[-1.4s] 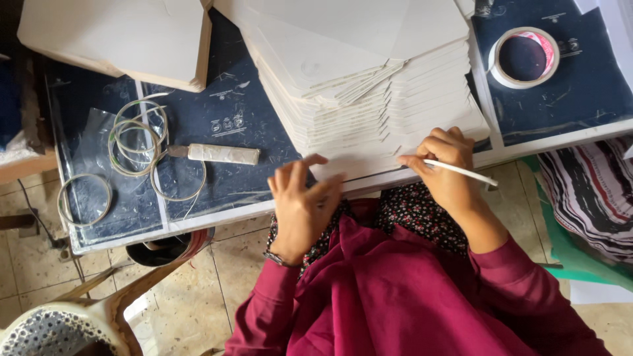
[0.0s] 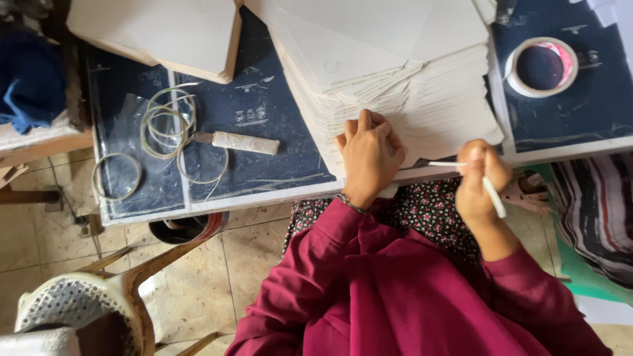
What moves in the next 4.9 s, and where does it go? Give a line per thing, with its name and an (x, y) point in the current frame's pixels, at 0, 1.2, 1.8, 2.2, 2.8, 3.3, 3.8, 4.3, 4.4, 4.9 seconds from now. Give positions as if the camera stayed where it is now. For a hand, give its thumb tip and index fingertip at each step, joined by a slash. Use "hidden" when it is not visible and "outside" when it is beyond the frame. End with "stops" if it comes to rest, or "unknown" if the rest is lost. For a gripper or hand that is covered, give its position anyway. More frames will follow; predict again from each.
thin white tape roll: (493, 196) (478, 165) (466, 185) (477, 183) (442, 177) (424, 185) (475, 172) (460, 170) (464, 163) (471, 196)
left hand: (403, 154)/(392, 151) (351, 177)/(356, 174) (394, 208)/(404, 181) (398, 156)/(391, 153) (340, 147)/(341, 142) (346, 179)/(335, 174) (385, 183)/(394, 166) (391, 204)/(401, 181) (390, 185)/(387, 182) (404, 153)/(393, 150)
right hand: (478, 148)/(463, 172) (414, 156)/(438, 166) (432, 148)/(434, 162) (436, 141)/(428, 145) (383, 163)/(396, 178) (377, 167)/(393, 173) (409, 158)/(439, 164) (429, 139)/(426, 147) (427, 141)/(425, 147) (441, 162)/(439, 175)

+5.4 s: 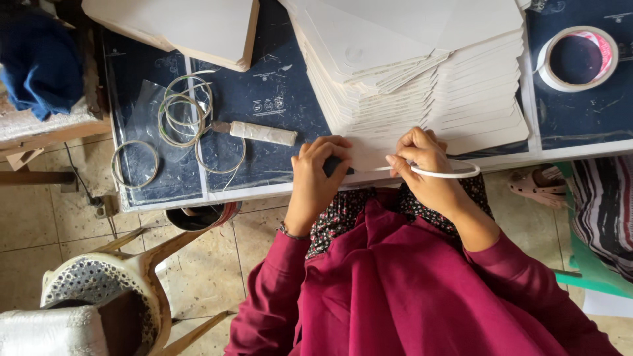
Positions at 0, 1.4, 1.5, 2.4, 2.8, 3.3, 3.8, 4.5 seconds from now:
thin white tape roll: (446, 171) (482, 179) (481, 171) (455, 177) (436, 181) (500, 165) (495, 180) (500, 189)
left hand: (353, 166)/(348, 163) (412, 198)/(422, 178) (412, 183)/(415, 180) (354, 149)/(352, 148) (360, 174)/(353, 169) (374, 172)/(373, 172) (412, 201)/(424, 173) (425, 149)/(415, 145)
right hand: (389, 157)/(397, 173) (452, 136)/(452, 151) (446, 135)/(446, 147) (400, 159)/(412, 175) (385, 157)/(403, 169) (432, 151)/(457, 160) (462, 145)/(464, 159) (468, 145)/(465, 147)

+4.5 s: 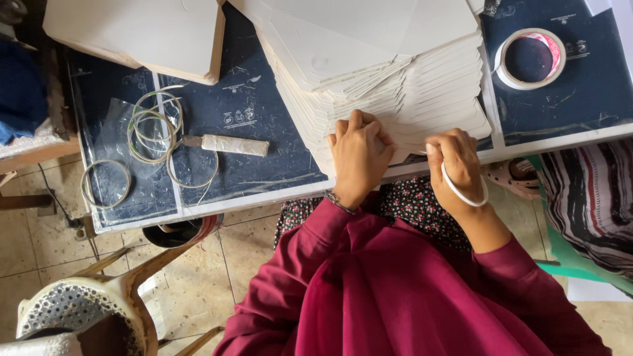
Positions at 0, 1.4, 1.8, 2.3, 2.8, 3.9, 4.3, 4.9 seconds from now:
thin white tape roll: (464, 185) (463, 169) (468, 176) (460, 172) (449, 194) (410, 164) (407, 162) (420, 178)
left hand: (393, 151)/(383, 147) (346, 180)/(347, 173) (389, 196)/(393, 177) (381, 149)/(378, 145) (390, 151)/(380, 149) (318, 173)/(318, 171) (327, 177)/(319, 174) (331, 180)/(322, 175)
right hand: (431, 144)/(429, 146) (398, 153)/(424, 160) (429, 145)/(435, 157) (414, 141)/(415, 149) (424, 154)/(419, 171) (354, 164)/(366, 178) (351, 160)/(366, 175) (374, 160)/(387, 165)

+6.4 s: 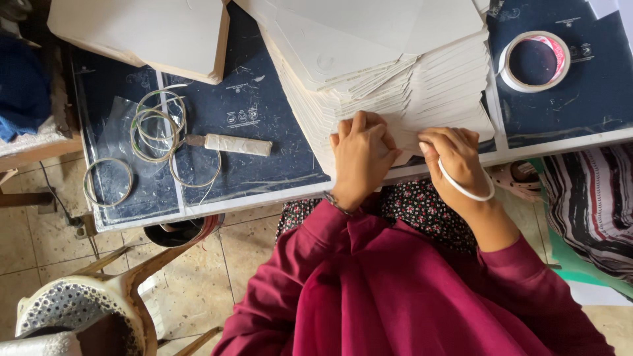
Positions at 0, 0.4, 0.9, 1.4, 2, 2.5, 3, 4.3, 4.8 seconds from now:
thin white tape roll: (466, 180) (473, 192) (412, 171) (470, 162) (471, 173) (464, 169) (460, 199) (408, 160) (469, 156)
left hand: (398, 155)/(387, 152) (396, 152)/(385, 149) (323, 175)/(319, 171) (335, 180)/(327, 173) (390, 203)/(393, 174) (385, 170)/(389, 164) (397, 155)/(386, 151) (329, 179)/(322, 175) (337, 179)/(329, 173)
right hand: (422, 143)/(419, 142) (457, 148)/(444, 167) (357, 163)/(372, 179) (413, 153)/(428, 160) (431, 147)/(436, 159) (414, 148)/(416, 149) (428, 162)/(425, 181) (355, 163)/(365, 180) (410, 151)/(426, 160)

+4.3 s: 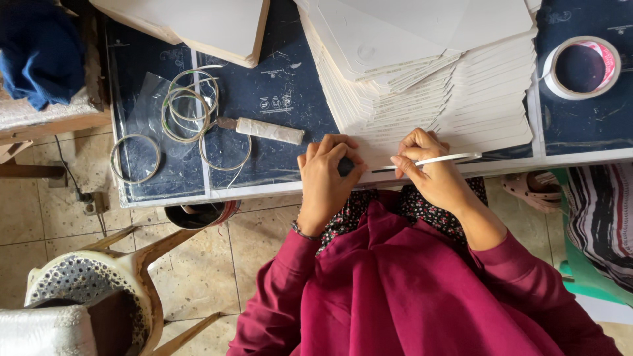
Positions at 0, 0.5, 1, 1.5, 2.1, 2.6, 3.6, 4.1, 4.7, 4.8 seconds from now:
thin white tape roll: (448, 158) (510, 160) (505, 174) (501, 169) (511, 202) (446, 167) (507, 168) (494, 169) (500, 197) (502, 210)
fanned stack of white paper sheets: (425, 73) (425, 73) (425, 69) (431, 62) (429, 67) stops
left hand: (365, 172)/(357, 167) (371, 173)/(364, 166) (437, 194)/(444, 183) (423, 182)/(419, 179) (432, 151)/(421, 148) (357, 168)/(354, 164) (436, 188)/(444, 162) (420, 196)/(431, 176) (431, 152)/(421, 147) (431, 150)/(420, 146)
right hand: (392, 157)/(399, 175) (447, 150)/(462, 160) (450, 156)/(472, 156) (453, 152)/(459, 148) (493, 159)/(479, 179) (390, 159)/(402, 173) (441, 156)/(469, 162) (460, 133)/(457, 144) (472, 155)/(473, 167) (485, 172)/(475, 182)

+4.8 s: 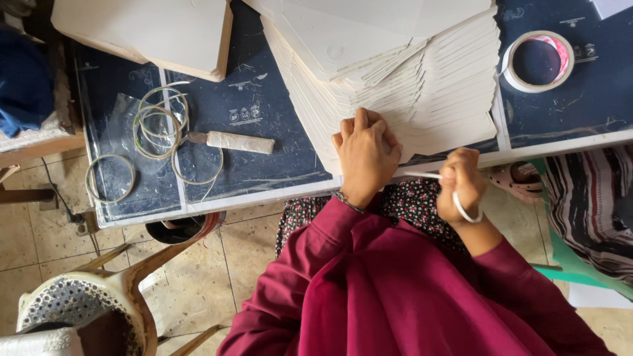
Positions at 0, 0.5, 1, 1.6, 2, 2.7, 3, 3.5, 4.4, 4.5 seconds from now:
thin white tape roll: (467, 206) (421, 166) (421, 179) (465, 160) (458, 182) (462, 191) (463, 173) (413, 161) (464, 158) (459, 158)
left hand: (398, 151)/(387, 148) (323, 171)/(323, 166) (336, 178)/(326, 172) (393, 190)/(396, 164) (391, 209)/(400, 177) (396, 153)/(386, 151) (375, 138)/(375, 135) (330, 174)/(324, 171) (386, 186)/(388, 164) (402, 188)/(407, 167)
right hand: (447, 169)/(441, 180) (366, 161)/(379, 176) (376, 162)/(389, 167) (405, 156)/(429, 157) (429, 144)/(429, 158) (430, 154)/(436, 166) (411, 148)/(419, 172) (359, 160)/(374, 174) (402, 156)/(427, 158) (406, 160)/(427, 157)

